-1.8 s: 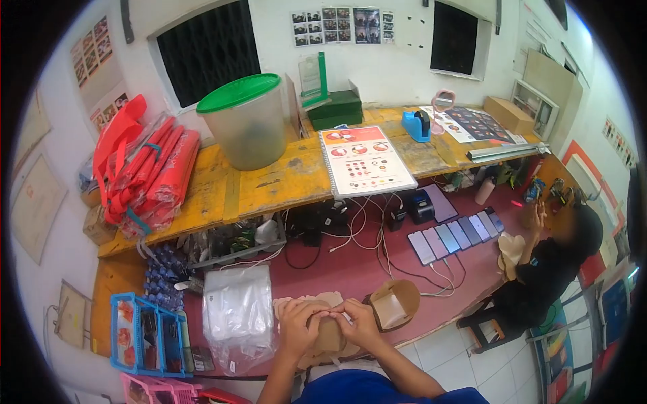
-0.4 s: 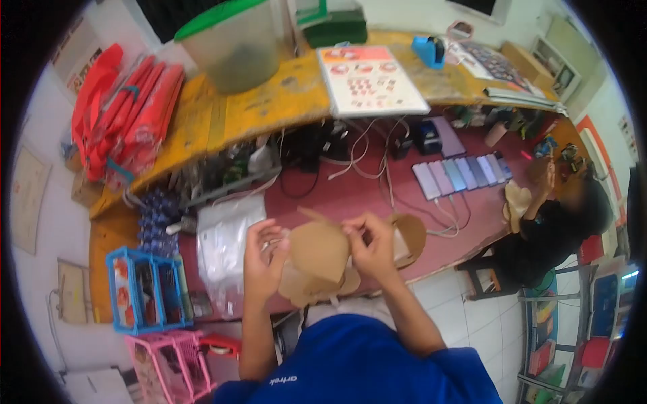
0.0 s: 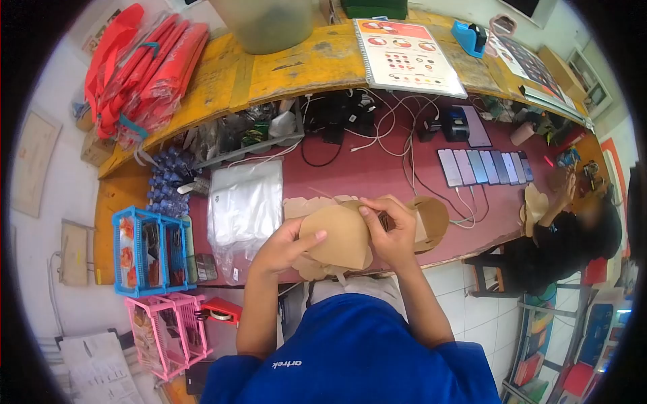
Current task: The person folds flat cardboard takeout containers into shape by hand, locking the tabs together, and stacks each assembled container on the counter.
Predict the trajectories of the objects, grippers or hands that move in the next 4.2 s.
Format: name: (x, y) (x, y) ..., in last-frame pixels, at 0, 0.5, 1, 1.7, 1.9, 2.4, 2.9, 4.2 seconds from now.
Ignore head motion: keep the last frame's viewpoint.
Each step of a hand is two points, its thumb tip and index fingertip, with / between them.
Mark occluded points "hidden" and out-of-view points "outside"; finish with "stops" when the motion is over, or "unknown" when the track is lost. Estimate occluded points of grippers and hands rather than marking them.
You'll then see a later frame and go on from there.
brown cardboard takeout container: (336, 235) (327, 201) (322, 195) (331, 192) (329, 192) (329, 192) (332, 189) (333, 197)
left hand: (323, 235)/(333, 224) (317, 209)/(323, 195) (330, 217)/(329, 198) (329, 219)/(334, 200) (328, 218)/(334, 198) (333, 223)/(341, 209) (338, 223)/(347, 215) (341, 225)/(345, 204)
right hand: (362, 208)/(361, 202) (355, 235)/(351, 234) (357, 231)/(362, 226) (363, 223)/(364, 222) (363, 223)/(365, 223) (364, 225)/(371, 222) (366, 226)/(371, 220) (369, 216)/(373, 213)

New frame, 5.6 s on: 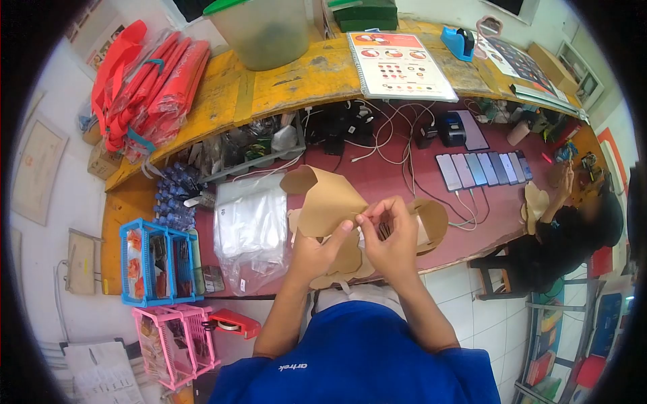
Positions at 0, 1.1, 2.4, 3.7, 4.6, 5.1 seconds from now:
brown cardboard takeout container: (329, 203) (336, 245) (343, 254) (348, 236) (347, 242) (338, 241)
left hand: (346, 222)/(346, 208) (313, 256)/(316, 218) (336, 220)/(333, 218) (341, 209)/(340, 205) (333, 212)/(335, 207) (328, 244)/(335, 231)
right hand: (358, 217)/(373, 215) (349, 236)/(349, 228) (346, 229)/(347, 222) (363, 211)/(360, 205) (361, 217)/(361, 214) (362, 212)/(364, 206)

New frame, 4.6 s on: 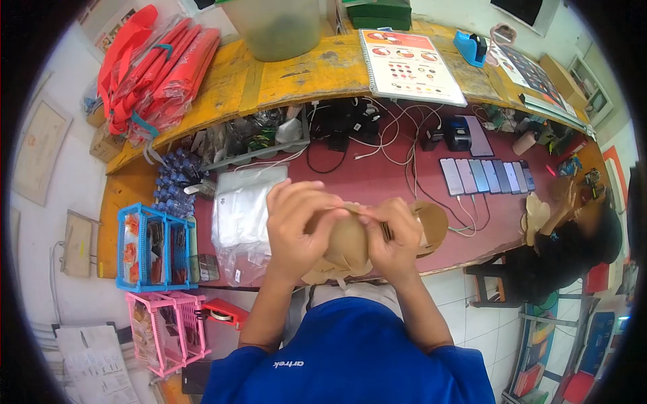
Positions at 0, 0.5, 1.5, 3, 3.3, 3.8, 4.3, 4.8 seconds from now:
brown cardboard takeout container: (346, 239) (336, 238) (334, 232) (334, 229) (331, 230) (310, 217) (338, 215) (335, 239)
left hand: (334, 208)/(336, 203) (326, 241)/(334, 228) (331, 230)/(341, 210) (337, 223)/(344, 212) (332, 223)/(340, 212) (322, 222)/(327, 210) (286, 281)/(256, 205) (320, 274)/(317, 202)
right hand: (361, 216)/(361, 212) (362, 210)/(365, 205) (366, 228)/(356, 214) (348, 220)/(348, 205) (348, 219)/(347, 208) (334, 233)/(341, 211) (343, 247)/(384, 194) (349, 278)/(374, 207)

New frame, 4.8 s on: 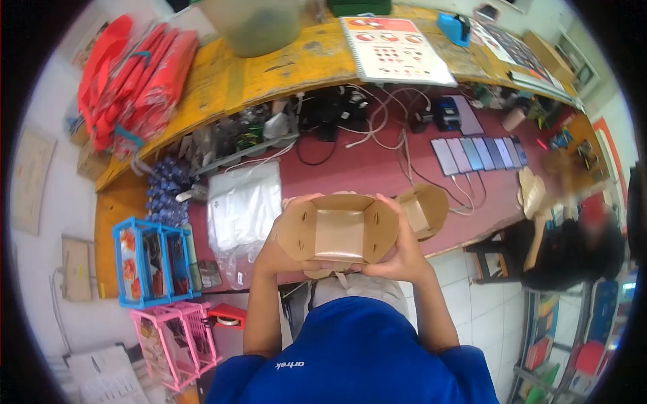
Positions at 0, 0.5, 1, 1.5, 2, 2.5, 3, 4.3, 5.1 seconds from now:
brown cardboard takeout container: (339, 231) (460, 208) (437, 207) (437, 214) (431, 210) (419, 210) (419, 198) (434, 186) (424, 191)
left hand: (327, 268)/(316, 194) (402, 189)/(410, 161) (427, 180)/(427, 175) (429, 188)/(427, 180) (427, 187)/(428, 180) (413, 190)/(417, 179) (410, 173)/(412, 167) (426, 216)/(431, 201) (424, 218)/(417, 208)
right hand: (357, 269)/(376, 194) (440, 232)/(487, 211) (415, 227)/(464, 213) (416, 235)/(460, 220) (414, 231)/(452, 213) (400, 233)/(444, 211) (411, 218)/(448, 203) (429, 218)/(454, 187) (428, 229)/(429, 223)

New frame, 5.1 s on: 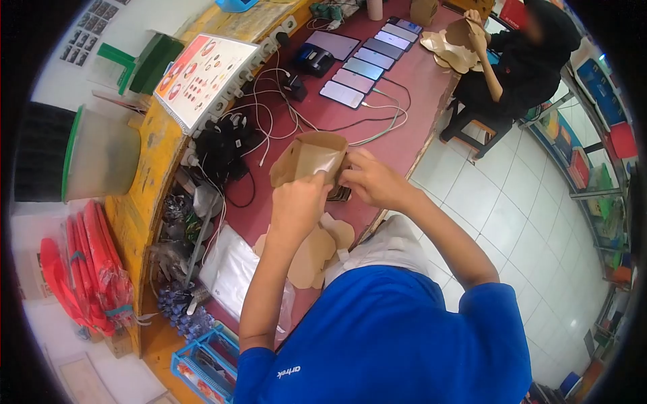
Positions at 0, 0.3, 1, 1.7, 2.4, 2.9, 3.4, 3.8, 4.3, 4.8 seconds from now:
brown cardboard takeout container: (311, 164) (310, 160) (312, 172) (309, 174) (313, 168) (309, 162) (295, 175) (314, 164) stops
left hand: (332, 187)/(318, 185) (335, 182)/(323, 180) (341, 182)/(327, 182) (251, 204)/(254, 192) (275, 185)/(273, 176) (279, 186)/(279, 180) (271, 179)/(256, 165) (282, 162)/(281, 155) (287, 163)/(280, 157) (254, 192)/(257, 174)
right hand: (350, 188)/(344, 183) (352, 182)/(349, 167) (353, 185)/(351, 166) (332, 194)/(338, 169) (296, 178)/(292, 155) (283, 179)/(291, 170) (322, 162)/(332, 128) (331, 149)/(329, 142) (334, 152)/(334, 151) (351, 162)/(351, 141)

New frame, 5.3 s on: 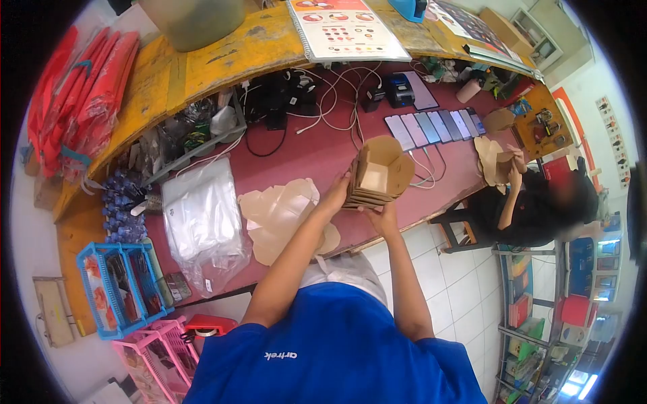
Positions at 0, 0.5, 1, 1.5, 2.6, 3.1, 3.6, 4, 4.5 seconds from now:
flat scalloped cardboard container blank: (282, 219) (282, 219) (286, 223) (282, 219) (281, 264) (286, 266) (252, 232) (255, 217) (269, 250)
left hand: (345, 172)/(348, 174) (267, 217)/(256, 202) (268, 247)/(253, 236) (263, 236)/(252, 230) (246, 260)/(243, 235) (250, 250)/(244, 225) (240, 287)/(243, 254) (237, 269)/(241, 250) (241, 282)/(247, 263)
right hand: (358, 208)/(372, 187) (371, 231)/(373, 228) (313, 228)/(324, 217) (313, 219)/(320, 217) (316, 238)/(318, 216) (326, 248)/(329, 230) (277, 294)/(255, 288) (257, 295)/(246, 274) (258, 270)/(250, 244)

